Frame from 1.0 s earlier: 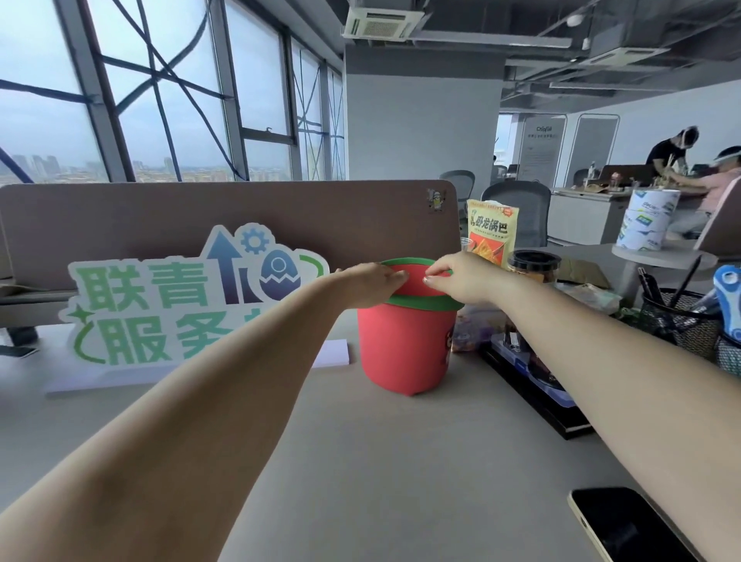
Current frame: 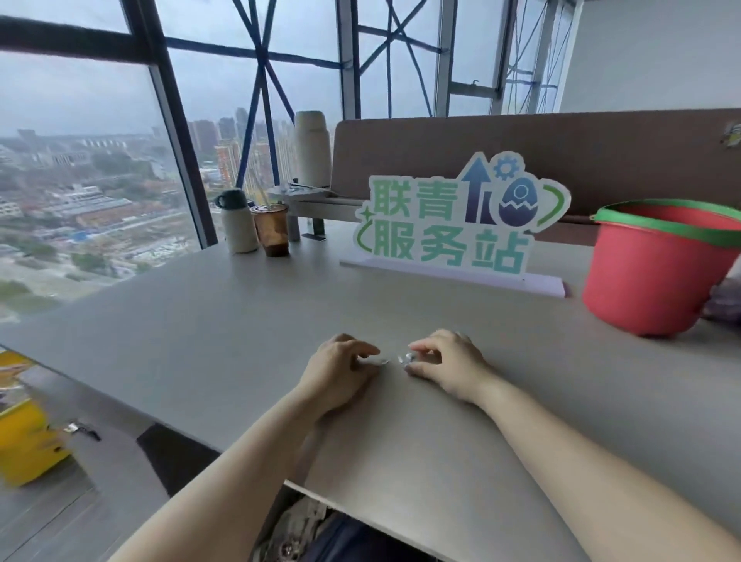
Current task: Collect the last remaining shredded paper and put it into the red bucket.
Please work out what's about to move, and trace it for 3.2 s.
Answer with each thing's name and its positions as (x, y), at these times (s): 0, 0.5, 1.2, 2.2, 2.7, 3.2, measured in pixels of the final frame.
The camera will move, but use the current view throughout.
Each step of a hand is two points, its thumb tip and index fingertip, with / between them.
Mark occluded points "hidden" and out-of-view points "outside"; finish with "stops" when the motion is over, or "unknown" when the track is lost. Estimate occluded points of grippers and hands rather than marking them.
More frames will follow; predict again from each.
small white paper scrap: (375, 362) (387, 356) (398, 359) hidden hidden hidden
left hand: (376, 366)/(382, 355) (386, 358)/(393, 350) (389, 355)/(392, 357) (396, 350)/(398, 353) (468, 304)/(466, 307) (640, 181)/(640, 189)
right hand: (405, 366)/(408, 350) (402, 360)/(401, 353) (414, 357)/(412, 361) (414, 353)/(413, 356) (507, 305)/(504, 307) (689, 185)/(685, 190)

